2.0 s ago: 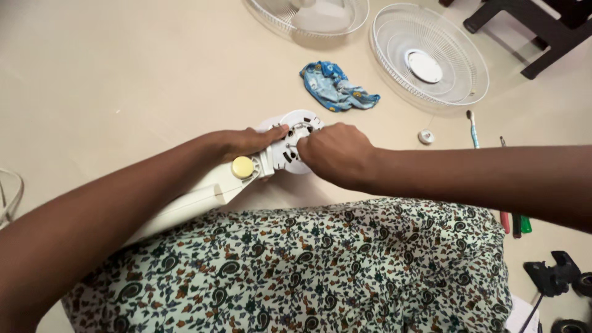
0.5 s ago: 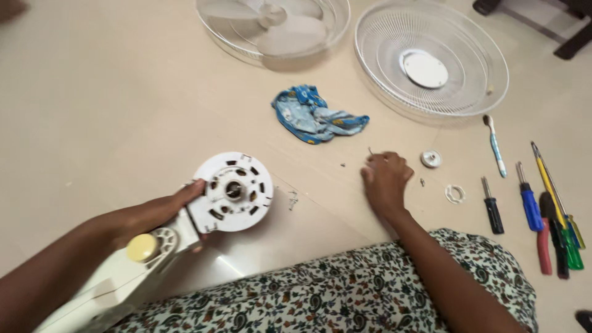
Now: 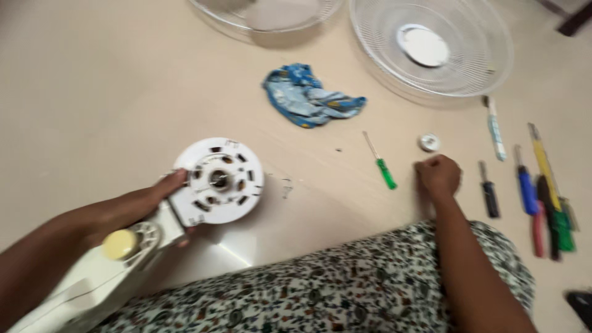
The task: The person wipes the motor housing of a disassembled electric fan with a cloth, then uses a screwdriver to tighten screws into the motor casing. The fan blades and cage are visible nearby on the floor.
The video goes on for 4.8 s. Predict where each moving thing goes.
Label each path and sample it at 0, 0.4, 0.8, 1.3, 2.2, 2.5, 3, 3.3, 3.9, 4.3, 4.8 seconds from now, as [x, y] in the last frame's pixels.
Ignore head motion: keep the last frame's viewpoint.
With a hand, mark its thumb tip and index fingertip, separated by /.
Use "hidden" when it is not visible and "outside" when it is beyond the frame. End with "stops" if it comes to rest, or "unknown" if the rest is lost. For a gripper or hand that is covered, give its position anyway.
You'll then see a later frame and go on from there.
white fan body with motor housing: [134, 242] [126, 250] [122, 257] [126, 255] [127, 256] [127, 253] [129, 261] [139, 265] [135, 256] [131, 256] [131, 257]
small green-handled screwdriver: [381, 164] [381, 164] [381, 164] [381, 164] [381, 164] [381, 164] [381, 164] [381, 164] [350, 149] [283, 159] [267, 160]
small metal screw: hidden hidden hidden hidden [212, 178] [213, 176] [213, 172] [213, 172] [213, 172] [213, 172] [198, 176]
left hand: [186, 169]/[195, 215] [179, 173]/[193, 217] [178, 183]/[198, 216] [187, 177]/[201, 210] [186, 179]/[200, 212] [187, 185]/[196, 225] [191, 224]/[192, 211] [189, 227]/[200, 230] [182, 215]/[194, 227] [181, 219]/[193, 228] [181, 222]/[193, 229]
right hand: [418, 167]/[425, 169] [384, 146]/[382, 143] [256, 177]/[257, 167] [262, 188]/[266, 183] [240, 189]/[241, 174] [240, 187]/[244, 174] [245, 198]/[256, 170] [255, 196]/[257, 172] [355, 160]/[349, 152] [283, 169]/[280, 153] [278, 167]/[274, 156]

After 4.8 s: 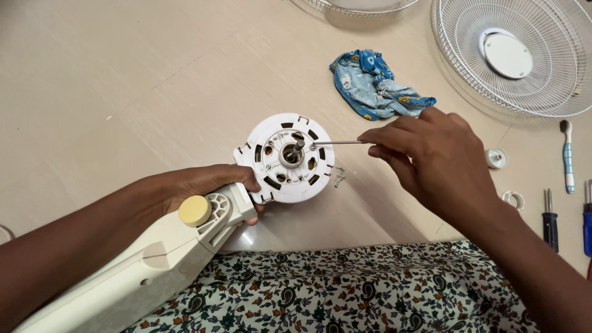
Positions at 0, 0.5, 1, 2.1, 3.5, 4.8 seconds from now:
small green-handled screwdriver: [361, 142] [352, 136] hidden [327, 130] [327, 128] [326, 139]
small metal screw: [313, 146] [316, 148] hidden [301, 162] stops
right hand: [374, 152]/[370, 139] [380, 133]/[368, 126] [345, 136]/[336, 127] [344, 134]/[341, 104] [348, 109]/[348, 101] [348, 123]/[349, 101]

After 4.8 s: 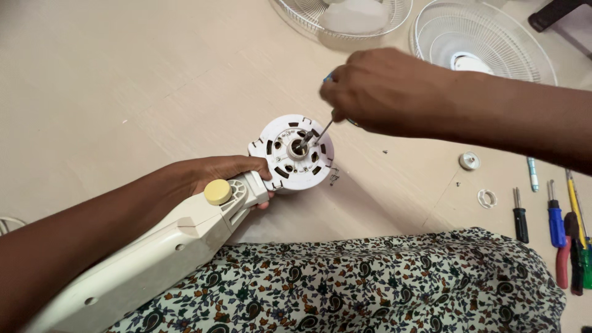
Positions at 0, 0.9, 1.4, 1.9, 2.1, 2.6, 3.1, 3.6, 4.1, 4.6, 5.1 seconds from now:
white fan body with motor housing: [225, 197] [226, 199] [225, 192] [228, 189] [231, 186] [230, 181] [232, 179] [233, 185] [233, 180] [236, 192] [232, 187]
small green-handled screwdriver: [331, 122] [339, 121] [344, 125] [342, 125] [344, 124] [342, 126] [345, 120] [348, 134] [353, 131] [331, 148] [341, 140]
small metal screw: [314, 144] [316, 148] [318, 141] [328, 147] [333, 137] [324, 136] [327, 138] [330, 146] [320, 137] [320, 140] [321, 143]
left hand: [269, 179]/[273, 186] [270, 179]/[272, 188] [270, 173]/[274, 180] [277, 171]/[279, 180] [277, 170]/[279, 181] [275, 163]/[275, 176] [278, 163]/[277, 176] [276, 169]/[276, 181] [273, 166]/[272, 178] [276, 175]/[275, 182] [274, 171]/[275, 182]
right hand: [344, 118]/[344, 100] [341, 113]/[351, 102] [354, 120]/[367, 111] [341, 117]/[346, 106] [337, 114]/[344, 105] [348, 117]/[361, 109] [348, 103]/[348, 97] [358, 128]/[369, 119] [356, 141]/[362, 128] [348, 139]/[361, 133] [351, 138]/[362, 141]

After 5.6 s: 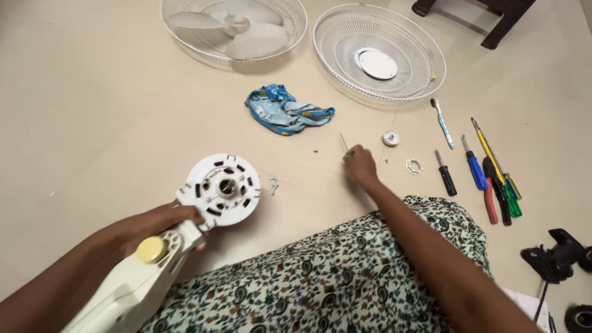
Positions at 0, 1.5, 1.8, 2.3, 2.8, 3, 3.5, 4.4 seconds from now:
white fan body with motor housing: [160, 253] [141, 263] [142, 263] [127, 224] [124, 229] [120, 227] [129, 220] [129, 226]
small green-handled screwdriver: [348, 151] [340, 170] stops
small metal screw: hidden [220, 209] hidden hidden hidden hidden hidden [226, 188]
left hand: [201, 215]/[203, 223] [182, 229]/[191, 232] [187, 239]/[195, 242] [178, 214]/[173, 208] [191, 234]/[157, 161] [206, 215]/[172, 158] [230, 217]/[190, 144] [217, 211]/[211, 149]
right hand: [345, 154]/[351, 152] [224, 212]/[223, 204] [248, 202]/[246, 197] [215, 163]/[212, 161] [202, 153]/[203, 152] [201, 154]/[203, 152] [268, 181]/[266, 179] [231, 194]/[233, 187]

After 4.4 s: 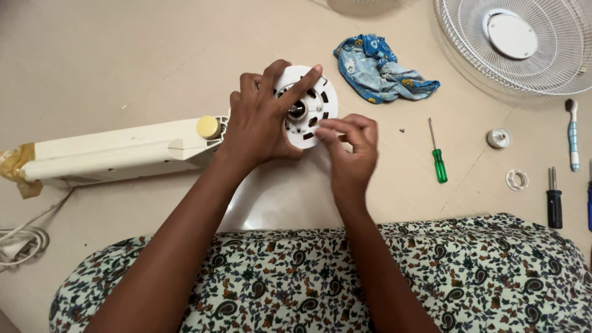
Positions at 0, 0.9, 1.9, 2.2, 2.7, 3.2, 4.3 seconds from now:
small green-handled screwdriver: [437, 154] [437, 154] [341, 175] [338, 173] [335, 163] hidden [299, 124]
small metal screw: [315, 128] [298, 134] [306, 138] [299, 134] [299, 133] hidden hidden
left hand: [296, 153]/[318, 71] [295, 152]/[315, 72] [296, 153]/[314, 72] [295, 152]/[312, 72] [298, 152]/[314, 71] [298, 153]/[313, 71] [304, 151]/[306, 85]
right hand: [319, 136]/[323, 129] [348, 130]/[363, 120] [330, 175]/[338, 164] [331, 175]/[339, 165] [327, 165]/[335, 154] [324, 114]/[318, 103] [313, 106]/[308, 96]

